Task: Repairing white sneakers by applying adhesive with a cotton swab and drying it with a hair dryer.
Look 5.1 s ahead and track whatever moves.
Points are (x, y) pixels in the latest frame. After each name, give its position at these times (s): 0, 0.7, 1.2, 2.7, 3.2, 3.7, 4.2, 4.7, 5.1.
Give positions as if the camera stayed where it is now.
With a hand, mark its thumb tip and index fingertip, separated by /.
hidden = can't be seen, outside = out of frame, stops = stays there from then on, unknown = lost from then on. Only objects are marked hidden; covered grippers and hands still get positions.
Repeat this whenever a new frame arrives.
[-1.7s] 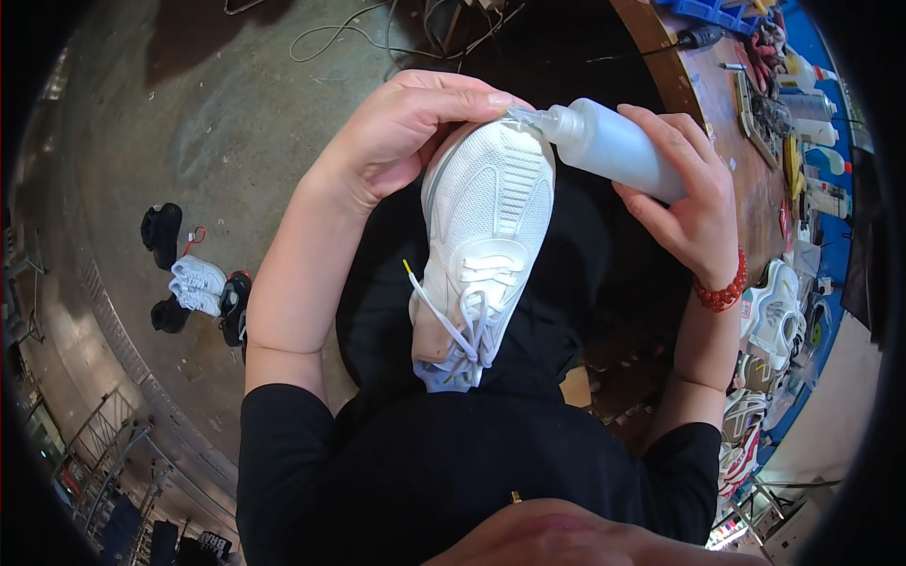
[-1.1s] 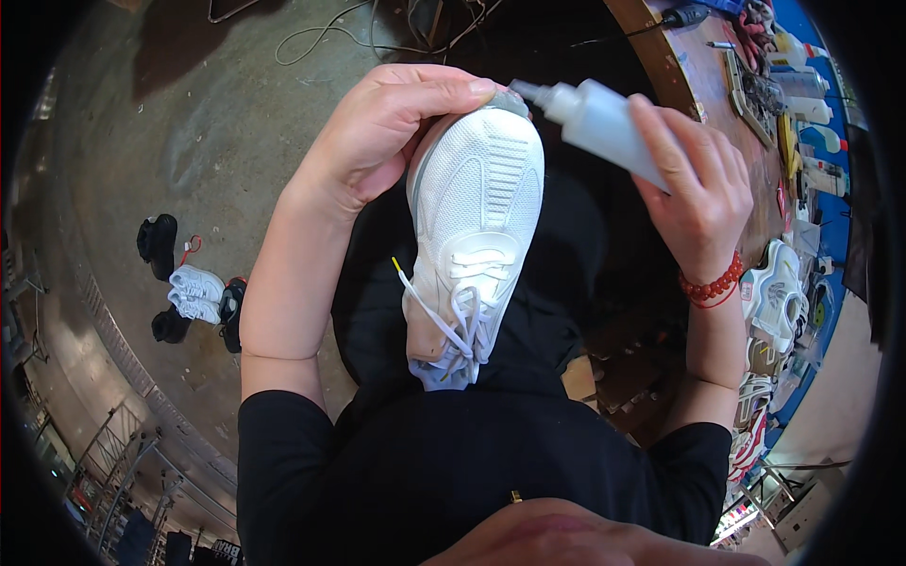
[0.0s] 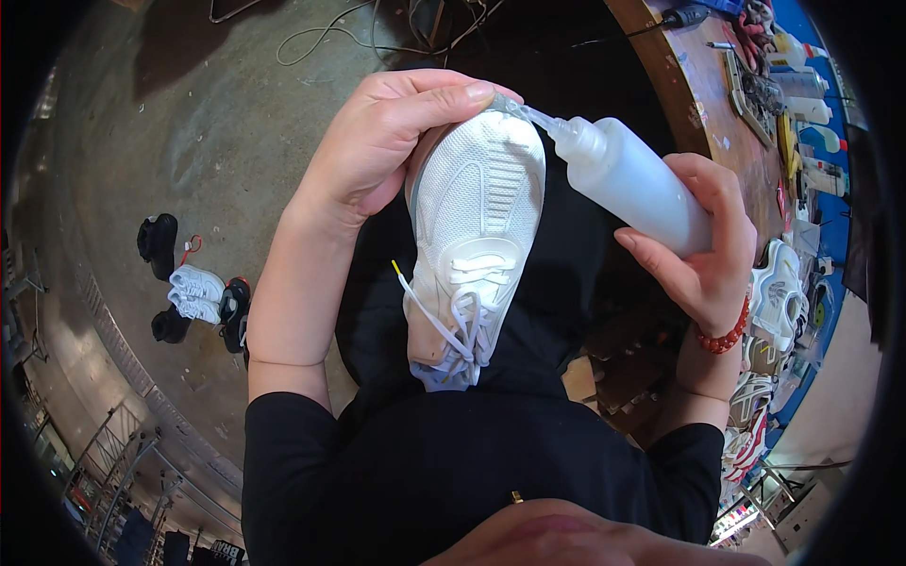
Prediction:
white mesh sneaker: (473, 245) (474, 245) (474, 245) (471, 243) (438, 222) (381, 202) (308, 258) (309, 271) (317, 284)
translucent glue squeeze bottle: (630, 184) (624, 179) (624, 164) (794, 160) (782, 161) stops
dark gray hair dryer: hidden hidden hidden hidden hidden outside outside (423, 30) (436, 72)
right hand: (627, 236)/(669, 157) (623, 224)/(658, 163) (633, 205)/(665, 145) (790, 148)/(801, 142) (772, 167)/(786, 170) outside outside (474, 168)/(476, 144) (492, 218)/(503, 196)

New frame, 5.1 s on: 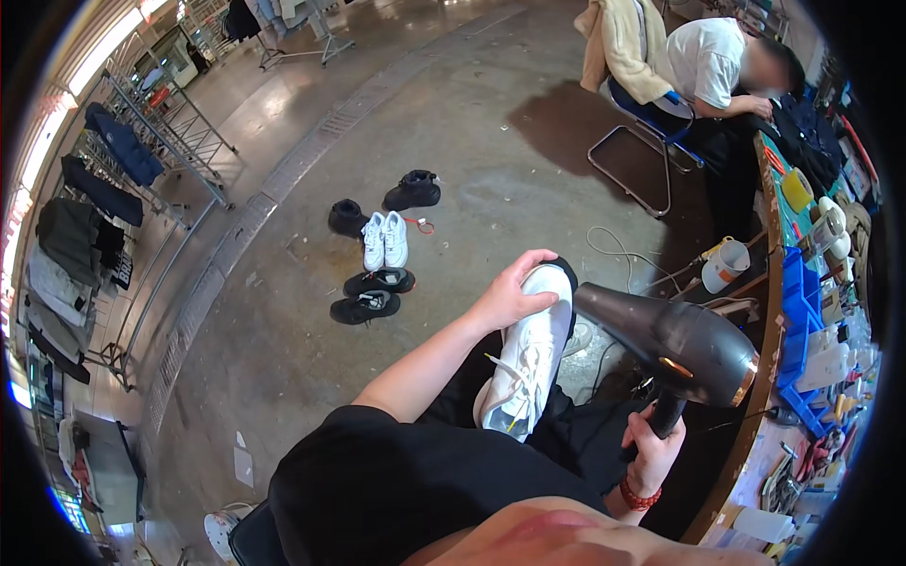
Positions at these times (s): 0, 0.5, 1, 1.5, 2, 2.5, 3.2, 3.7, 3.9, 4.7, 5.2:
white mesh sneaker: (529, 354) (549, 364) (556, 367) (563, 375) stops
dark gray hair dryer: (679, 347) (702, 365) (706, 380) (707, 393) (704, 398) (704, 400) (707, 405) (700, 407) (701, 405) stops
left hand: (558, 299)/(554, 255) (584, 319)/(578, 266) (589, 317)/(580, 269) (600, 328)/(594, 278) (600, 331)/(597, 281) (598, 332)/(596, 265) unknown
right hand: (632, 418)/(645, 414) (650, 431)/(660, 430) (656, 445)/(664, 442) (647, 453)/(657, 455) (643, 461)/(654, 459) (642, 462)/(654, 457) (644, 463)/(657, 457) (638, 466)/(651, 461) unknown

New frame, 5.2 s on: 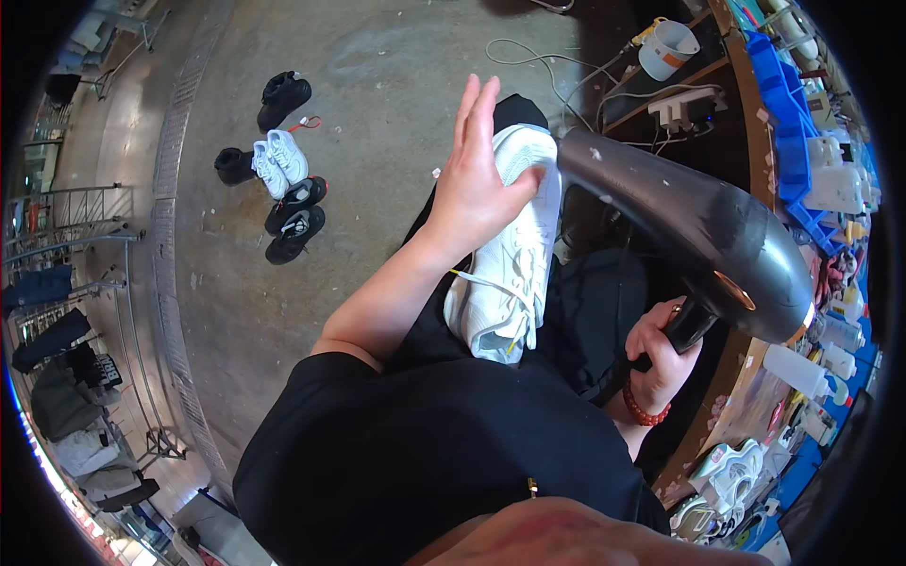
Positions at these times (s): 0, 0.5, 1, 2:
dark gray hair dryer: (705, 233) (707, 243) (703, 235) (686, 245)
left hand: (535, 172)/(492, 83) (542, 175)/(492, 89) (520, 163)/(469, 110) (500, 166)/(487, 146)
right hand: (648, 325)/(660, 317) (651, 332)/(665, 319) (645, 330)/(659, 312) (626, 324)/(637, 321)

